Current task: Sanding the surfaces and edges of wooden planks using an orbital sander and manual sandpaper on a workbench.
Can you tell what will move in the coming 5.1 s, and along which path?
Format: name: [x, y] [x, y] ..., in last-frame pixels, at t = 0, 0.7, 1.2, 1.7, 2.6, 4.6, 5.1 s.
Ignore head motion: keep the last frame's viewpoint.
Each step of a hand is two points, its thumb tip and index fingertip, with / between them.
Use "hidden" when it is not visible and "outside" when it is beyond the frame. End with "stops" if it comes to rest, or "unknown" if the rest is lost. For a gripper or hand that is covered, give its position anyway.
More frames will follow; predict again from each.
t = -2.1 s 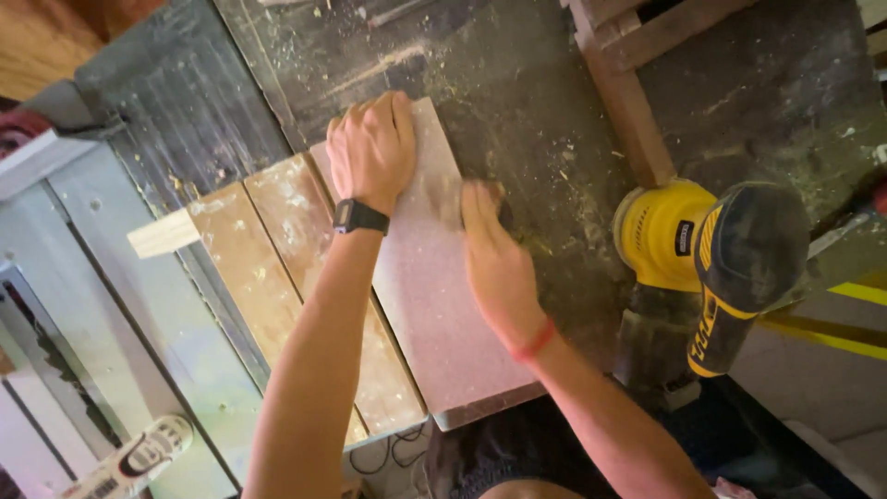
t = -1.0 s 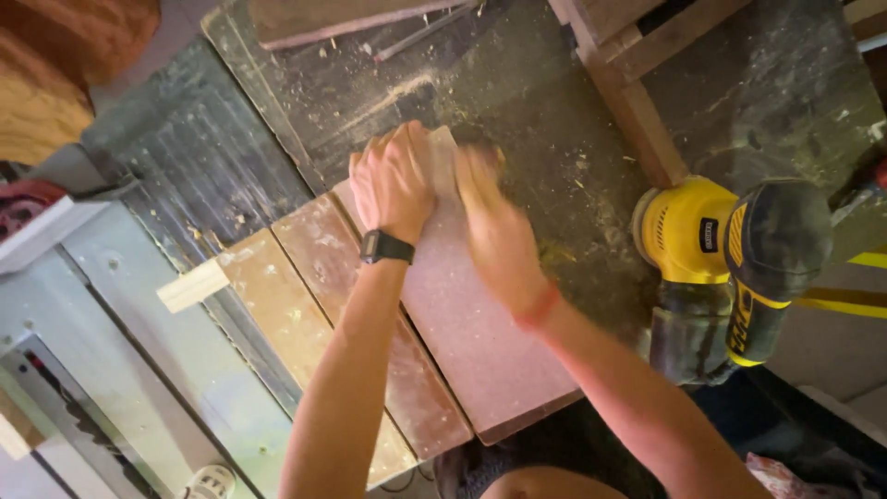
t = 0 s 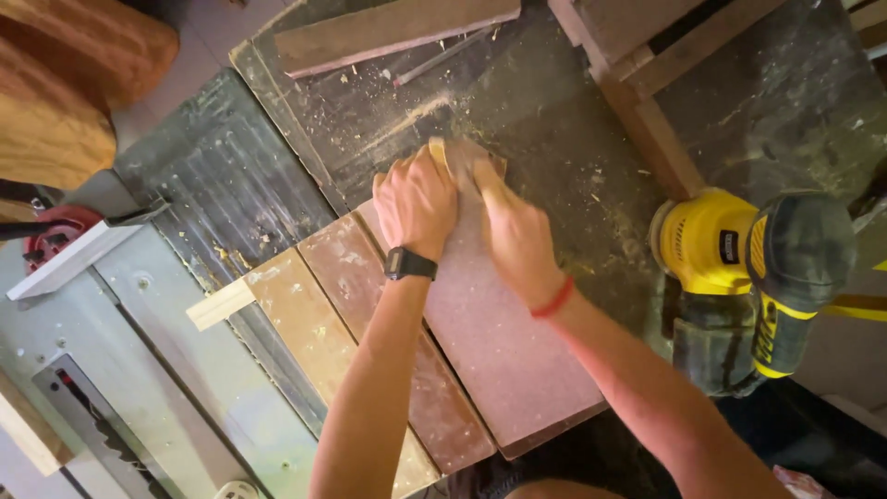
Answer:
folded sandpaper disc: [463, 161] [538, 111] [538, 243] [535, 298] [589, 382] [553, 327] [533, 278]
left hand: [436, 160]/[438, 177] [441, 154]/[440, 132] [448, 148]/[445, 158] [439, 152]/[444, 165] unknown
right hand: [494, 206]/[480, 176] [558, 125]/[554, 112] [528, 248]/[542, 207] [511, 331]/[538, 269] [595, 403]/[593, 367] [549, 351]/[555, 312] [544, 313]/[532, 271]

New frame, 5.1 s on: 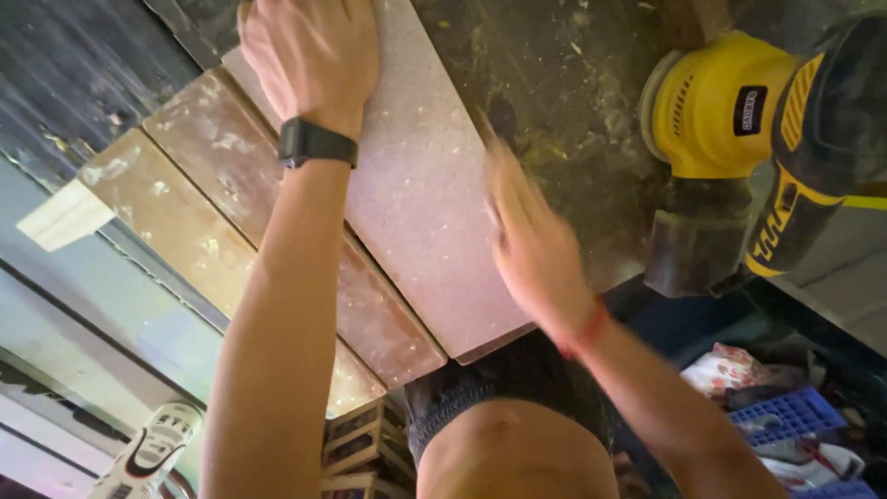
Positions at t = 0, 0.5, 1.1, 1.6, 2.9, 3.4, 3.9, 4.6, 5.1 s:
folded sandpaper disc: [492, 166] [421, 11] [425, 33] outside [685, 365] [623, 329] [489, 286] [465, 269] [428, 312]
left hand: outside outside/[343, 2] outside/[346, 7] outside/[349, 12] [411, 108]/[347, 51] [562, 417]/[571, 387] [385, 360]/[335, 334] [390, 357]/[331, 332] [392, 367]/[331, 342]
right hand: [506, 211]/[490, 156] [446, 85]/outside [428, 95]/[414, 16] [450, 70]/outside [687, 395]/[681, 354] [639, 358]/[633, 335] [482, 324]/[468, 298] [474, 306]/[451, 273] [452, 343]/[404, 317]

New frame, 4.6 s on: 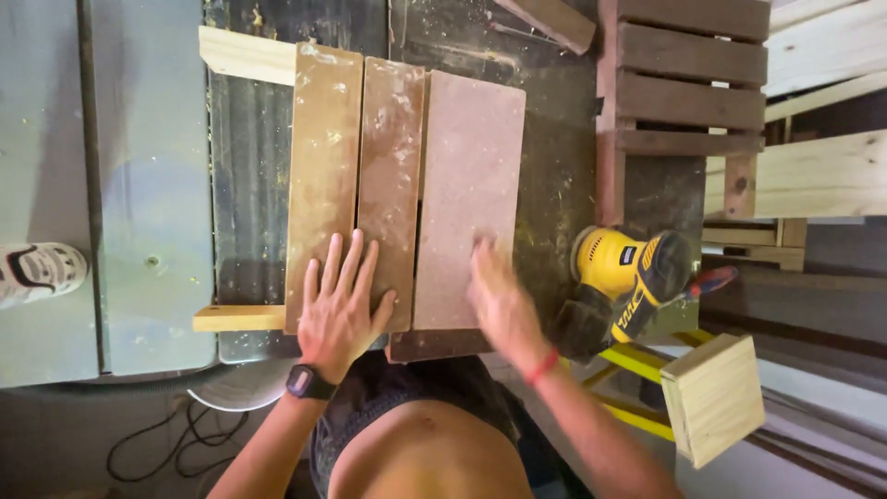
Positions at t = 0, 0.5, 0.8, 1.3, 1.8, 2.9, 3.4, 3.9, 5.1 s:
folded sandpaper disc: [484, 254] [463, 257] [515, 141] [472, 258] hidden [499, 213] [446, 180] [450, 225] [458, 114]
right hand: [471, 285]/[473, 252] [460, 291]/[447, 252] [487, 175]/[502, 131] [454, 299]/[459, 263] unknown

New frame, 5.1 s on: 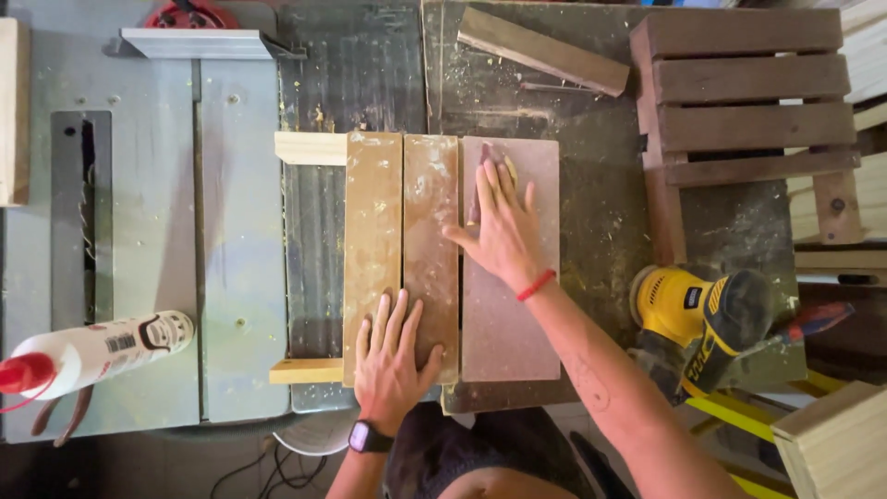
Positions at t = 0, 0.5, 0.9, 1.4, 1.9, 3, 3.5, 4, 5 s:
folded sandpaper disc: [492, 173] [490, 137] [489, 137] [493, 158] [491, 143] [492, 161] [483, 133] [517, 137] [492, 290]
right hand: [436, 221]/[478, 146] [436, 205]/[475, 124] [435, 206]/[476, 129] [439, 224]/[477, 142] [436, 217]/[477, 136] [440, 229]/[477, 148] [433, 199]/[474, 123] [467, 192]/[501, 126] [442, 379]/[471, 290]

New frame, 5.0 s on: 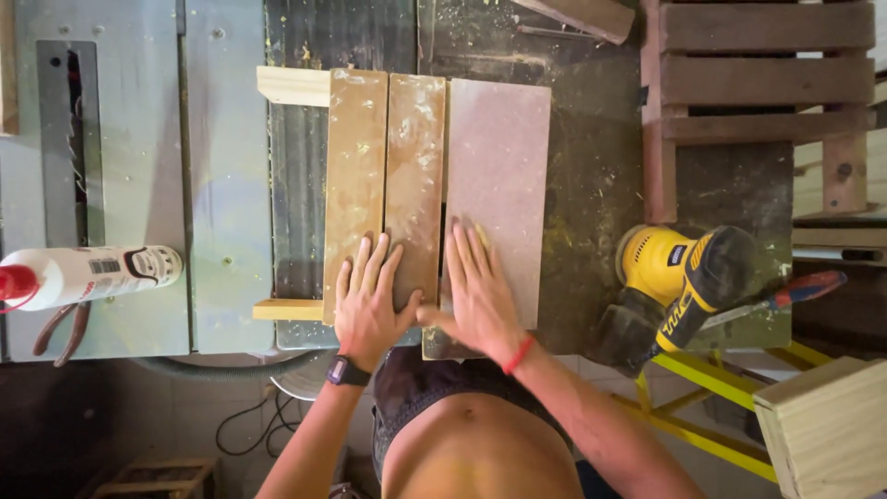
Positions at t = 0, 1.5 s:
folded sandpaper disc: [468, 238] [543, 97]
right hand: [413, 321]/[449, 238] [522, 133]/[522, 92]

